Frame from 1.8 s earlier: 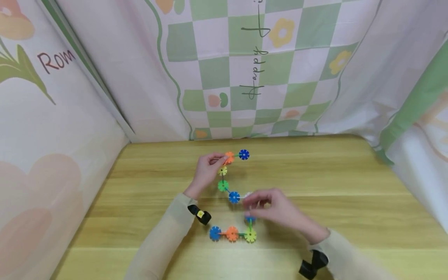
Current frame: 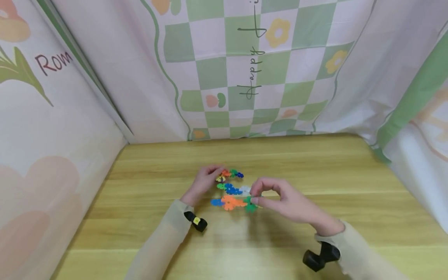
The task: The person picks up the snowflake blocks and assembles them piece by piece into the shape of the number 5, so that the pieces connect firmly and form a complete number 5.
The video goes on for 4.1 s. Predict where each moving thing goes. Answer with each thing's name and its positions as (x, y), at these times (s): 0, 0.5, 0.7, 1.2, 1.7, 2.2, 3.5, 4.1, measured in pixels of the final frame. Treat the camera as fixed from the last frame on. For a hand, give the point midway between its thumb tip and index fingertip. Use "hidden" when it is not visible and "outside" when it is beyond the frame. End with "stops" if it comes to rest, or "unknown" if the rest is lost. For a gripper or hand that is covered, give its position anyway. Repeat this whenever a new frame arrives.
multicolored snowflake block number 5: (232, 191) (235, 188) (233, 186) (234, 183) (240, 179) (240, 174) (241, 178) (240, 179)
left hand: (235, 169) (236, 176) (235, 179) (236, 183) (237, 183) (227, 153) (228, 147) (230, 148)
right hand: (262, 199) (261, 179) (261, 169) (261, 155) (258, 157) (249, 155) (258, 183) (264, 187)

